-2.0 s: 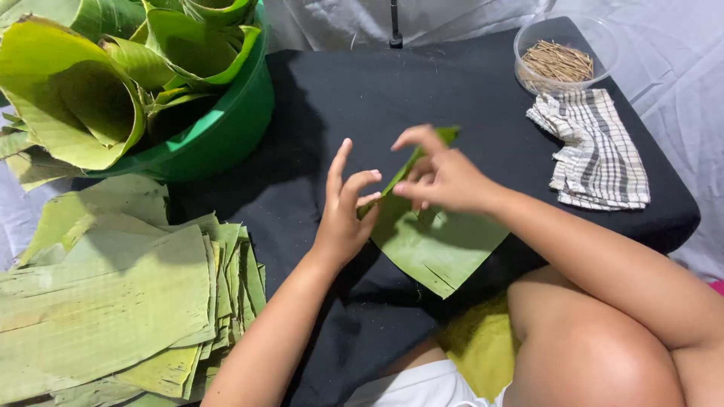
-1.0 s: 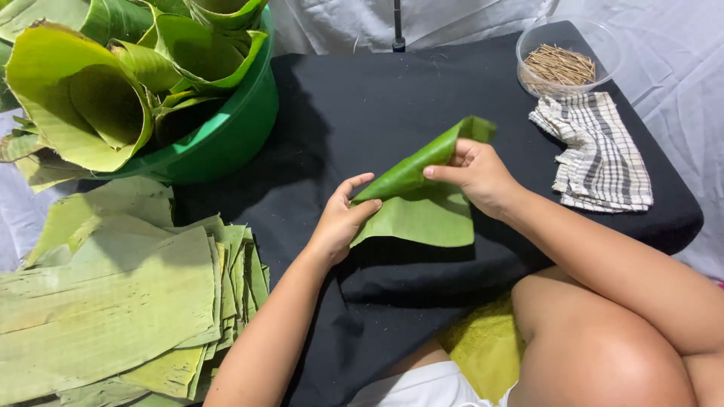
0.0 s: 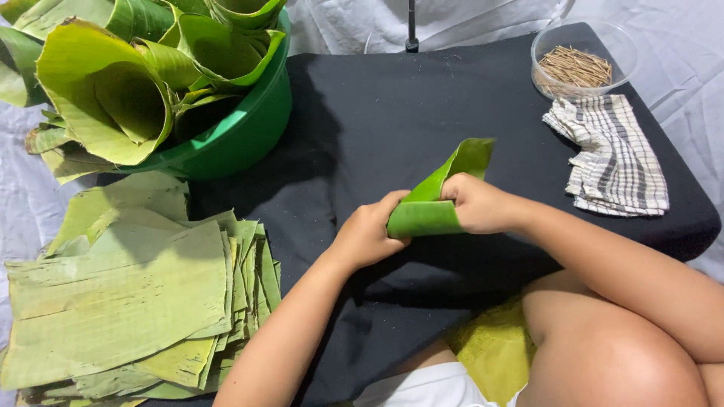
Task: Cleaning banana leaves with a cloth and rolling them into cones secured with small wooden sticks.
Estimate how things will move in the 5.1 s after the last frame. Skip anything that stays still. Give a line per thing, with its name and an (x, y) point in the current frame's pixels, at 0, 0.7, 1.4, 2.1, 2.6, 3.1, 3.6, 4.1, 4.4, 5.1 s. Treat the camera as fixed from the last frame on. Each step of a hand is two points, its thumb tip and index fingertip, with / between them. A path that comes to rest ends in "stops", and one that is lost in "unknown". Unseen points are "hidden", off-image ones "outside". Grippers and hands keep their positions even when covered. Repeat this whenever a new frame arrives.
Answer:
small glossy banana leaf: (436, 203) (441, 186) (457, 188) (425, 190) (441, 184) (444, 186) (434, 189) (423, 190) (425, 188) (439, 183)
left hand: (406, 242)/(410, 196) (413, 231)/(399, 221) (389, 229)/(406, 185) (407, 205)/(383, 182) (431, 243)/(406, 183) (415, 242)/(373, 172) (384, 214)/(381, 183) (380, 199)/(381, 191) (376, 205)/(363, 175) (389, 198)/(385, 188)
right hand: (420, 218)/(431, 231) (461, 148)/(447, 139) (490, 135)/(489, 93) (396, 156)/(408, 161) (399, 198)/(422, 185) (412, 211)/(397, 209) (420, 230)/(416, 228) (443, 207)/(436, 207) (454, 187)/(451, 190) (464, 176)/(459, 179)

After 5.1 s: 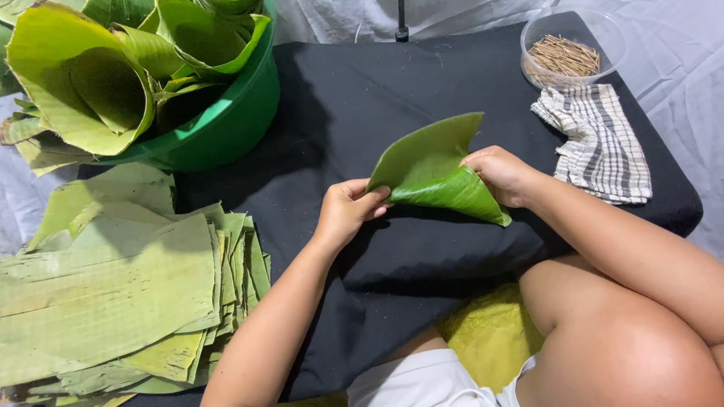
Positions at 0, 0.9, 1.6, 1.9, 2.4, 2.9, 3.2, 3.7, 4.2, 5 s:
small glossy banana leaf: (439, 179) (465, 183) (476, 197) (460, 170) (465, 197) (470, 196) (454, 187) (468, 186) (432, 148) (450, 179)
left hand: (388, 193)/(384, 183) (397, 202)/(393, 182) (397, 204)/(411, 192) (389, 191)/(403, 187) (375, 179)/(383, 173) (384, 189)/(385, 177) (374, 180)/(381, 179) (387, 185)/(394, 176) (363, 172)/(370, 172) (396, 197)/(389, 172)
right hand: (463, 171)/(459, 174) (478, 175)/(470, 155) (477, 177)/(456, 150) (463, 176)/(452, 181) (470, 174)/(459, 163) (480, 170)/(468, 163) (495, 150)/(508, 125) (486, 154)/(479, 151) (499, 137)/(492, 107) (458, 165)/(447, 167)

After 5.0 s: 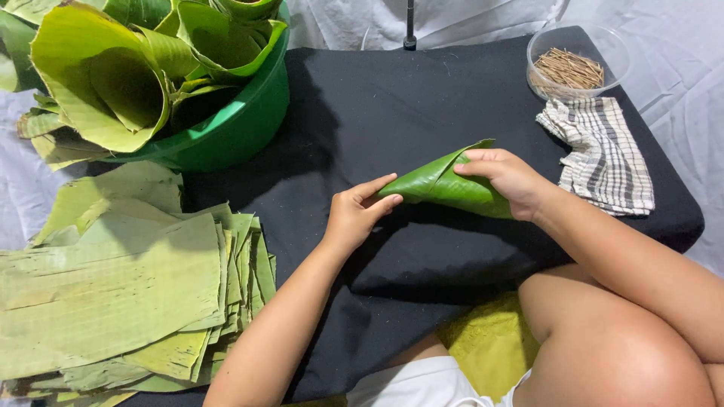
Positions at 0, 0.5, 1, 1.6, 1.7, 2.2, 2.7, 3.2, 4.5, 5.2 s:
small glossy banana leaf: (452, 184) (462, 192) (465, 185) (466, 176) (469, 183) (479, 179) (467, 183) (452, 201) (513, 184) (518, 188)
left hand: (399, 201)/(392, 175) (407, 206)/(404, 179) (404, 207)/(404, 181) (395, 198)/(391, 172) (396, 202)/(394, 177) (403, 209)/(403, 185) (396, 197)/(394, 177) (399, 163)/(402, 156) (490, 130)/(500, 128) (496, 131)/(508, 130)
right hand: (461, 170)/(450, 172) (457, 182)/(458, 182) (476, 174)/(477, 129) (496, 163)/(468, 133) (484, 175)/(464, 144) (481, 176)/(475, 148) (514, 128)/(509, 120) (440, 196)/(433, 150) (620, 72)/(612, 62) (557, 97)/(554, 94)

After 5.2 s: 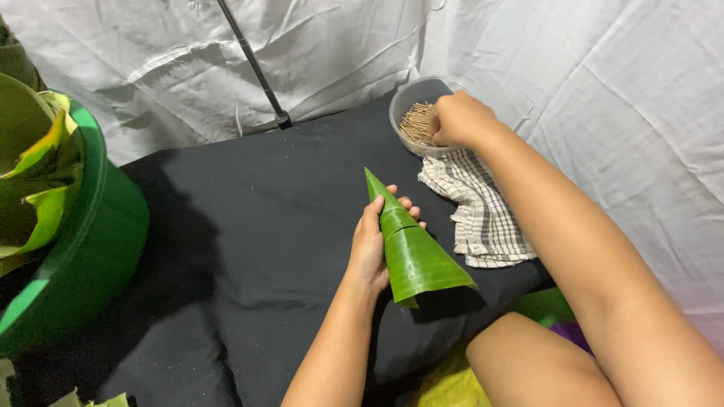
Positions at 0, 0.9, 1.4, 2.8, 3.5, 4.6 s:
left hand: (379, 197)/(394, 190) (385, 194)/(407, 180) (376, 191)/(398, 173) (384, 192)/(383, 166) (390, 197)/(379, 166) (374, 192)/(373, 168)
right hand: (438, 139)/(435, 135) (413, 188)/(404, 187) (409, 195)/(402, 189) (420, 194)/(410, 191) (422, 198)/(410, 193) (411, 196)/(413, 182)

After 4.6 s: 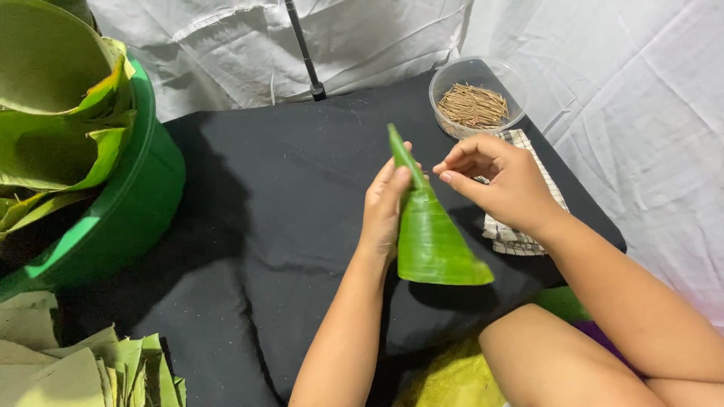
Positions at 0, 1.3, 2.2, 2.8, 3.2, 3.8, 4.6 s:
small glossy banana leaf: (430, 232) (404, 184) (395, 204) (431, 189) (427, 169) outside (58, 35)
left hand: (407, 170)/(405, 147) (326, 166)/(342, 142) (348, 159)/(372, 157) (371, 174)/(358, 171) (444, 177)/(382, 145) outside outside
right hand: (445, 176)/(449, 161) (427, 226)/(434, 148) (440, 234)/(432, 230) (460, 169)/(443, 159) (463, 138)/(430, 124) outside (58, 13)/outside

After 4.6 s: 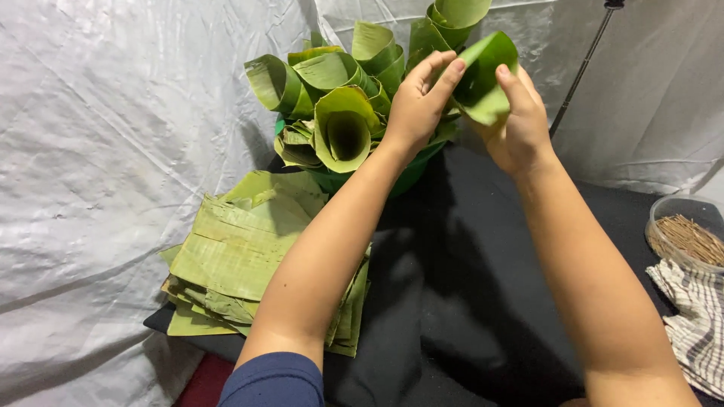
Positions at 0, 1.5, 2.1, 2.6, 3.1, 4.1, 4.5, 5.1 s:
long yellow-green banana leaf: hidden hidden (316, 254) (340, 251) (404, 250) (441, 271) (539, 249) (560, 270)
bunch of pale banana leaf sheets: (243, 249) (257, 236) (255, 238) (260, 242) (314, 237) (315, 220) (313, 229) (313, 229)
left hand: (458, 70)/(459, 56) (278, 269)/(285, 271) (237, 275)/(218, 265) (318, 282)/(304, 284) (362, 290)/(361, 287) (341, 294)/(349, 281) (448, 283)/(454, 278) (468, 310)/(455, 262)
right hand: (503, 73)/(485, 54) (355, 249)/(345, 243) (348, 257)/(341, 244) (337, 267)/(340, 269) (448, 241)/(442, 236) (511, 269)/(503, 264) (652, 258)/(638, 252) (689, 319)/(685, 295)

